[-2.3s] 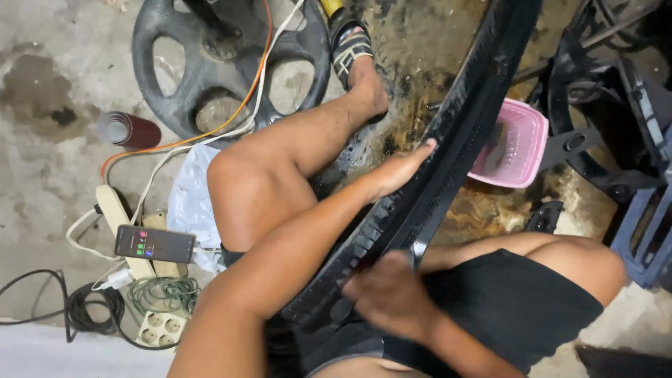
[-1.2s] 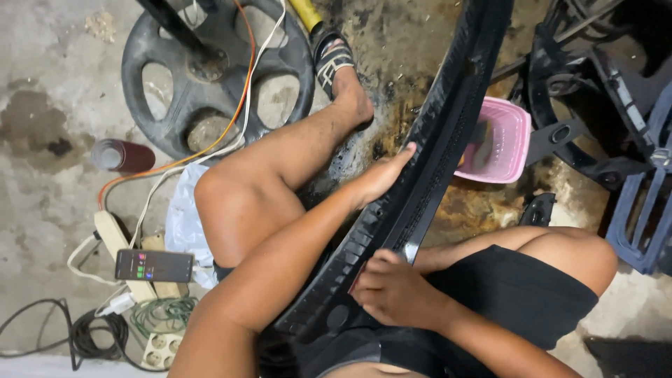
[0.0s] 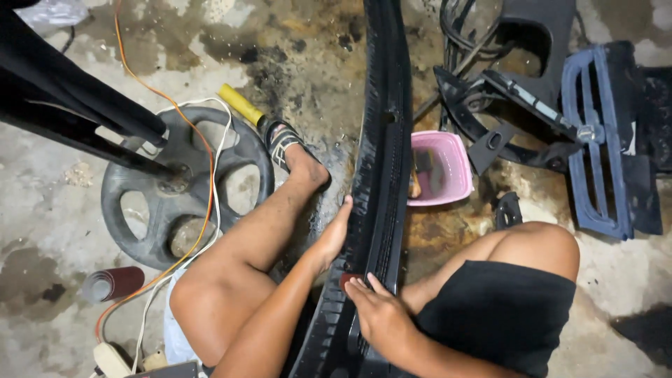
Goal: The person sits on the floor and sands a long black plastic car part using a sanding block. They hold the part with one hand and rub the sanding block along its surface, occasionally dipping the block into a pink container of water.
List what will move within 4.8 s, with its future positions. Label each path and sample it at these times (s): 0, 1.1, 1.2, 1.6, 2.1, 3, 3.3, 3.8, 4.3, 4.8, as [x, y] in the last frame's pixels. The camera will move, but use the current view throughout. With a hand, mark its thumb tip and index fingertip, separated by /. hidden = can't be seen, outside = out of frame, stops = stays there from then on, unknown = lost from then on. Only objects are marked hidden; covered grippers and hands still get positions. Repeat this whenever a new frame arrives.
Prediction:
long black plastic car cowl panel: [380, 181] [384, 166] [382, 166] [377, 159] [374, 166] [385, 164] stops
small reddish-brown sanding block: [351, 281] [363, 228] [363, 225] [380, 117] [369, 194] [378, 149] [377, 125] [374, 163] [397, 191] [425, 202]
left hand: [347, 194]/[360, 201] [342, 194]/[351, 200] [343, 194]/[362, 200] [351, 191]/[362, 213] [346, 187]/[361, 213] [354, 197]/[362, 209] [353, 195]/[360, 206] [353, 193]/[367, 201] [350, 193]/[363, 202] [368, 205]/[369, 206]
right hand: [366, 296]/[350, 275] [371, 234]/[361, 221] [373, 234]/[363, 221] [383, 124]/[378, 118] [376, 205]/[368, 197] [384, 161]/[376, 149] [382, 134]/[375, 132] [378, 170]/[370, 169] [398, 187]/[394, 180] [429, 202]/[431, 200]

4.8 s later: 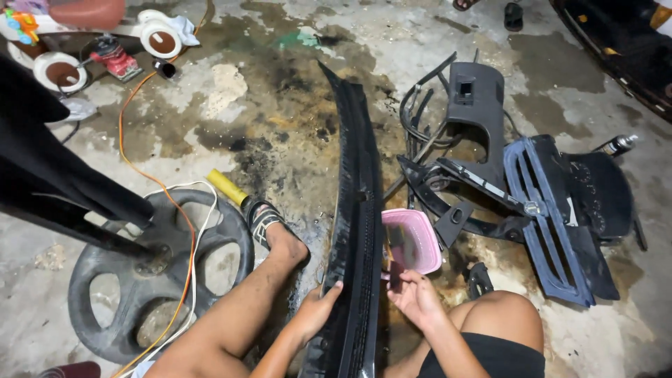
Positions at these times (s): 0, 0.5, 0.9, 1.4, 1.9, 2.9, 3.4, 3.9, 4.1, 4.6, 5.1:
small reddish-brown sanding block: [396, 276] [391, 279] [394, 279] [397, 249] [391, 259] [342, 258] [345, 212] [346, 231] [349, 196] [345, 208] [347, 236]
left hand: [340, 282]/[342, 282] [340, 304]/[341, 291] [336, 308]/[340, 290] [338, 300]/[342, 288] [346, 290]/[346, 283] [332, 281]/[339, 285] [330, 285]/[334, 285] [332, 282]/[335, 284] [331, 283]/[333, 285] [287, 215]/[294, 222] [330, 284]/[335, 291]
right hand: [399, 276]/[400, 274] [391, 276]/[385, 273] [392, 285]/[385, 270] [398, 249]/[396, 240] [398, 256]/[390, 249] [347, 272]/[339, 257] [351, 225]/[349, 222] [349, 243]/[348, 226] [351, 209]/[349, 198] [351, 221]/[347, 208] [353, 246]/[346, 232]

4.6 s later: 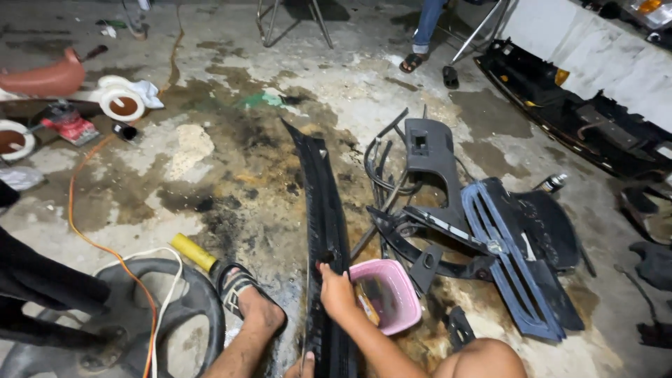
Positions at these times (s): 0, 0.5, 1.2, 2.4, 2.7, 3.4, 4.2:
long black plastic car cowl panel: [328, 292] [330, 291] [327, 298] [326, 307] [330, 309] [326, 306] [333, 312]
small reddish-brown sanding block: [320, 267] [324, 296] [325, 280] [326, 352] outside [322, 296] [386, 371]
left hand: [260, 281]/[268, 287] [309, 354]/[315, 361] [309, 351]/[321, 370] [304, 347]/[324, 367] [303, 349]/[325, 371] [298, 349]/[320, 366] [304, 350]/[308, 361]
right hand: [327, 280]/[321, 266] [330, 308]/[323, 293] [329, 295]/[323, 279] [334, 375]/[326, 351] outside [328, 311]/[323, 298] [396, 373]/[380, 358]

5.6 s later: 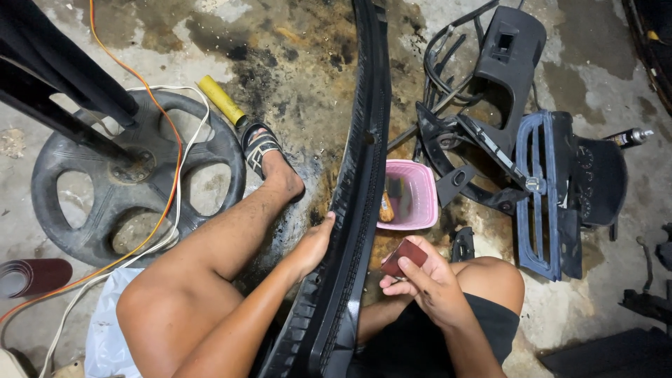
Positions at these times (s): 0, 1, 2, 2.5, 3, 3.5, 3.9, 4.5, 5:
small reddish-brown sanding block: [404, 258] [354, 223] [363, 202] [368, 180] [374, 144] [370, 185] [378, 149] [333, 324] [344, 260]
left hand: [333, 211]/[333, 222] [336, 207]/[346, 227] [338, 207]/[348, 225] [345, 209]/[350, 229] [341, 211]/[349, 230] [347, 208]/[356, 230] [342, 211]/[351, 232] [338, 209]/[347, 219] [339, 211]/[353, 228]
right hand: [402, 261]/[399, 244] [371, 233]/[353, 234] [369, 220]/[357, 222] [375, 187]/[370, 188] [379, 159]/[369, 157] [379, 198]/[365, 190] [380, 167]/[368, 159] [342, 348]/[325, 336] [352, 286]/[335, 288]

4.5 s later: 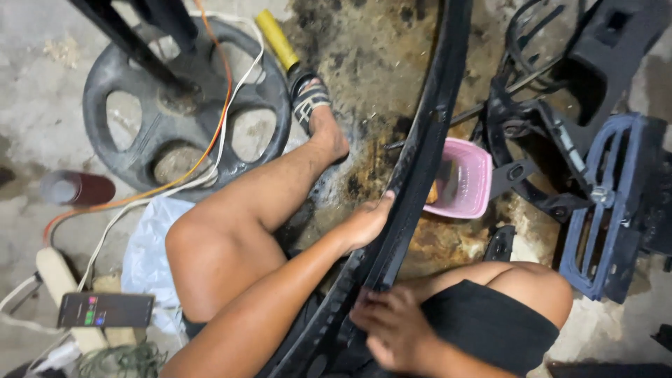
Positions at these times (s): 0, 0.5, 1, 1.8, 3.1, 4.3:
small reddish-brown sanding block: [363, 303] [389, 243] [395, 235] [397, 232] [389, 260] [350, 326]
left hand: [393, 188]/[394, 199] [392, 190]/[399, 209] [393, 189]/[395, 209] [395, 190]/[397, 214] [395, 190]/[399, 203] [394, 191]/[400, 212]
right hand: [369, 329]/[354, 314] [394, 272]/[374, 270] [407, 257]/[386, 247] [407, 257]/[386, 244] [401, 283]/[378, 273] [374, 330]/[352, 325]

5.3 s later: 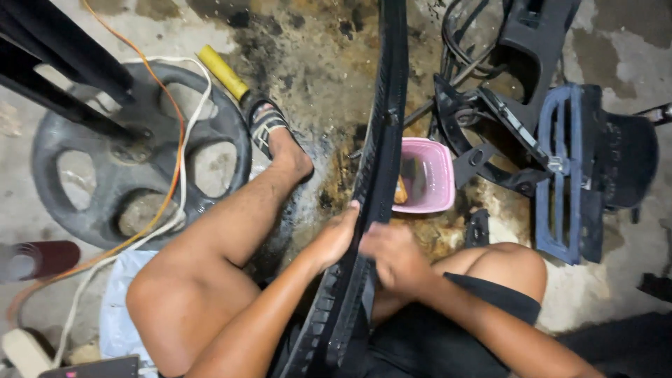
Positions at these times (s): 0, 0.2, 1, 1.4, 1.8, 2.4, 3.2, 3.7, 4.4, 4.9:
small reddish-brown sanding block: [368, 240] [369, 237] [384, 159] [366, 254] [385, 129] [330, 357] [378, 265] [387, 239] [390, 265] [391, 281]
left hand: [355, 194]/[362, 214] [362, 196]/[367, 216] [363, 197]/[364, 218] [365, 198]/[367, 215] [354, 197]/[358, 217] [353, 200]/[355, 208] [365, 206]/[367, 225] [365, 209]/[366, 229] [354, 206]/[357, 224] [348, 199]/[360, 223]
right hand: [379, 267]/[357, 260] [387, 249]/[364, 247] [392, 171]/[380, 168] [381, 267]/[361, 261] [392, 139]/[380, 132] outside [380, 257]/[387, 265] [381, 241]/[384, 248] [396, 264]/[394, 260] [393, 289]/[389, 277]

